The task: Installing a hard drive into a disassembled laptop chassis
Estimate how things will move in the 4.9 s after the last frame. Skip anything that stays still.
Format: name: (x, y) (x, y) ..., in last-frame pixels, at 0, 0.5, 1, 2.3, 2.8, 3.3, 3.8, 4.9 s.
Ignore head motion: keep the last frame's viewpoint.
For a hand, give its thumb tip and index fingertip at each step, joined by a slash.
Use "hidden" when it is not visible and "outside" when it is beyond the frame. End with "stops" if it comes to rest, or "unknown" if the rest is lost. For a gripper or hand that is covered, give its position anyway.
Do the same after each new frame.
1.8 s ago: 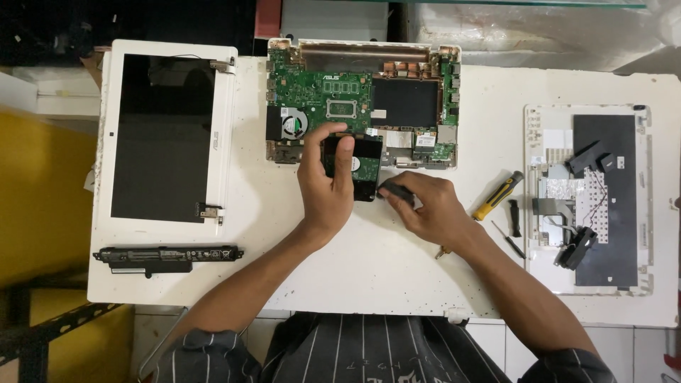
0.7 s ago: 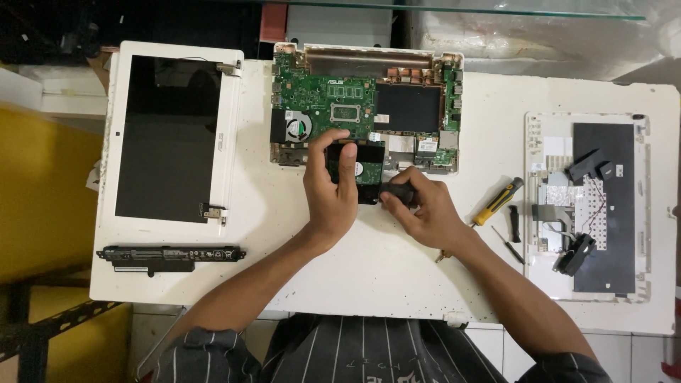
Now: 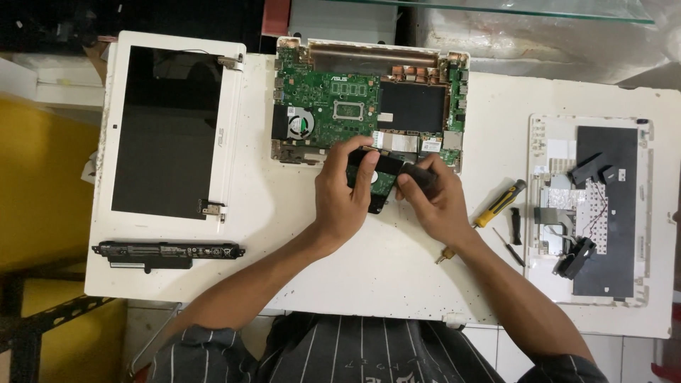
small dark grey pad: (419, 178) (411, 184) (407, 188) (408, 185) (398, 196) (401, 194) (405, 189) (404, 197)
right hand: (400, 176)/(406, 179) (392, 185)/(398, 191) (388, 193)/(397, 206) (397, 189)/(403, 199) (386, 199)/(398, 209) (387, 197)/(398, 205) (394, 192)/(397, 199) (389, 198)/(401, 208)

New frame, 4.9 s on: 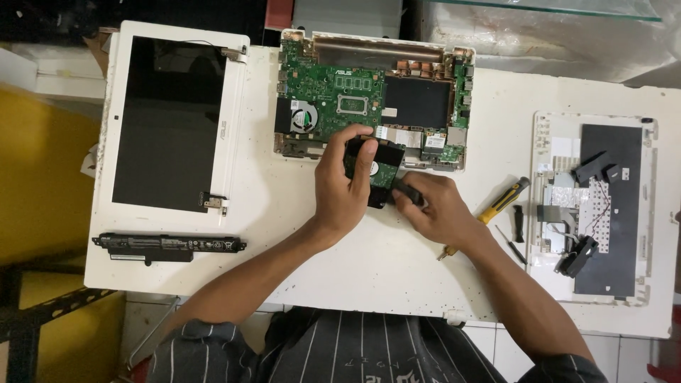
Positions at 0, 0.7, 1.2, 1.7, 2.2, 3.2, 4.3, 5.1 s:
laptop hard drive with black cover: (372, 173) (374, 176) (373, 175) (371, 174) (378, 176) (382, 177) (380, 178) (403, 192)
small dark grey pad: (409, 191) (408, 199) (411, 191) (403, 199) (417, 184) (427, 177) (430, 170) (454, 198)
left hand: (368, 146)/(368, 129) (372, 147)/(371, 132) (371, 147)/(371, 133) (368, 145)/(366, 130) (377, 150)/(378, 136) (382, 153)/(382, 137) (379, 149)/(379, 136) (414, 177)/(419, 168)
right hand: (393, 192)/(405, 203) (390, 200)/(408, 209) (393, 190)/(409, 203) (387, 200)/(403, 208) (399, 182)/(411, 196) (411, 169)/(423, 196) (413, 166)/(417, 190) (424, 190)/(439, 181)

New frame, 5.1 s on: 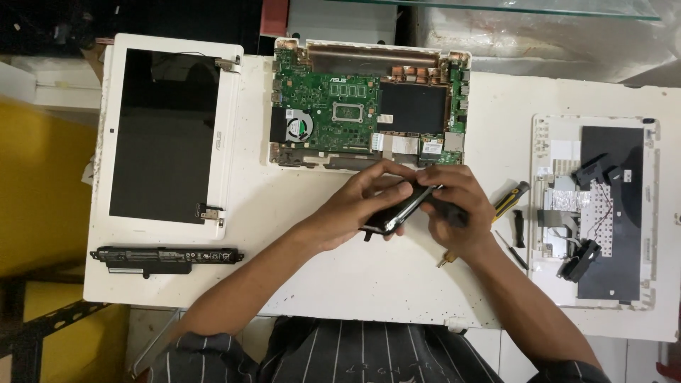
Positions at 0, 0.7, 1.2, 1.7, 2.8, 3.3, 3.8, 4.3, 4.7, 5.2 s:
laptop hard drive with black cover: (398, 207) (399, 168) (369, 166) (363, 170) (355, 167) (358, 169) (360, 171) (364, 172) stops
small dark grey pad: (450, 214) (454, 182) (426, 179) (415, 189) (400, 182) (402, 188) (409, 186) stops
left hand: (409, 192)/(414, 182) (397, 175)/(399, 181) (383, 160)/(373, 163) (387, 163)/(366, 160) (378, 161)/(358, 155) (380, 162)/(361, 157) (381, 166)/(363, 160) (386, 166)/(365, 153) stops
right hand: (420, 205)/(435, 196) (432, 169)/(446, 171) (408, 181)/(408, 178) (403, 191)/(406, 188) (405, 186)/(403, 180) (414, 179)/(415, 174) (400, 189)/(403, 176) stops

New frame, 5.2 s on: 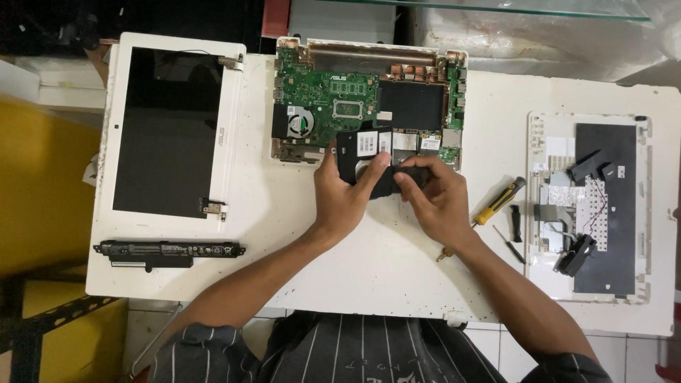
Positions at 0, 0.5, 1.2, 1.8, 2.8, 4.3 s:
laptop hard drive with black cover: (364, 164) (376, 172) (382, 178) stops
small dark grey pad: (410, 177) (422, 168) (426, 168) (426, 172) (428, 172) (433, 166)
left hand: (387, 156)/(365, 146) (395, 167)/(375, 158) (400, 171)/(382, 160) (400, 171)/(381, 159) (399, 177)/(383, 164) (402, 173)/(382, 166)
right hand: (400, 178)/(402, 167) (410, 169)/(412, 160) (415, 162)/(422, 157) (417, 163)/(424, 160) (420, 162)/(427, 159) (423, 157)/(430, 153)

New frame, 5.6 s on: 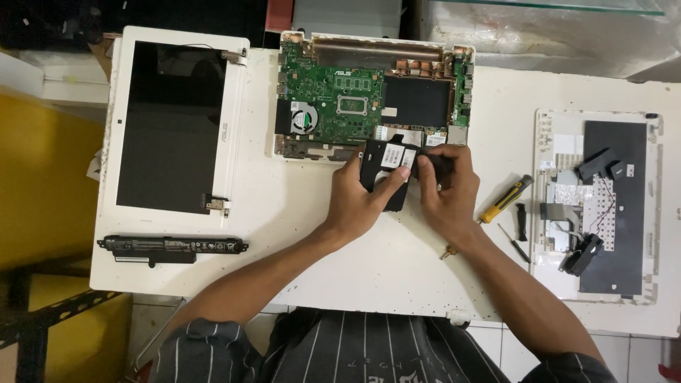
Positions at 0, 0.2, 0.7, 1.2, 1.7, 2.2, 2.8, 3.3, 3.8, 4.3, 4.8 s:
left hand: (406, 167)/(387, 159) (410, 171)/(390, 162) (406, 164)/(385, 159) (404, 166)/(384, 166) (411, 173)/(391, 169) (415, 172)/(394, 173) (411, 164)/(395, 163) (408, 162)/(393, 159) (411, 166)/(392, 165) stops

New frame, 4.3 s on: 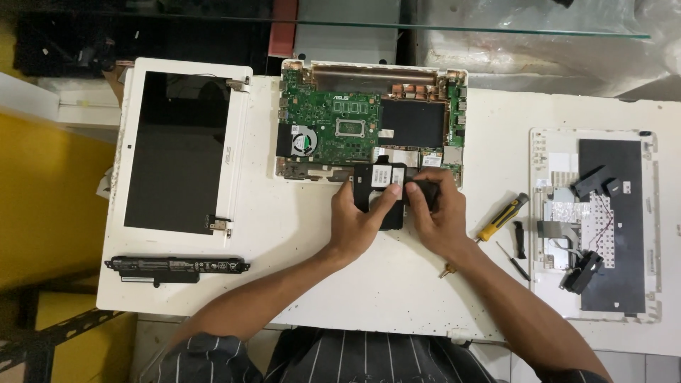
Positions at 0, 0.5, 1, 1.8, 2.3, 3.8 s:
laptop hard drive with black cover: (379, 196) (380, 201) (386, 207) (392, 196) (394, 184) (391, 196)
small dark grey pad: (425, 193) (432, 189) (445, 185) (450, 203) (456, 234) (416, 195)
left hand: (399, 186)/(382, 190) (399, 191)/(383, 188) (403, 200)/(388, 195) (365, 171)/(384, 189) (393, 193)/(393, 160) (388, 216)/(402, 168)
right hand: (410, 185)/(415, 178) (421, 178)/(423, 174) (435, 175)/(439, 171) (440, 193)/(443, 189) (450, 231)/(449, 221) (403, 195)/(413, 185)

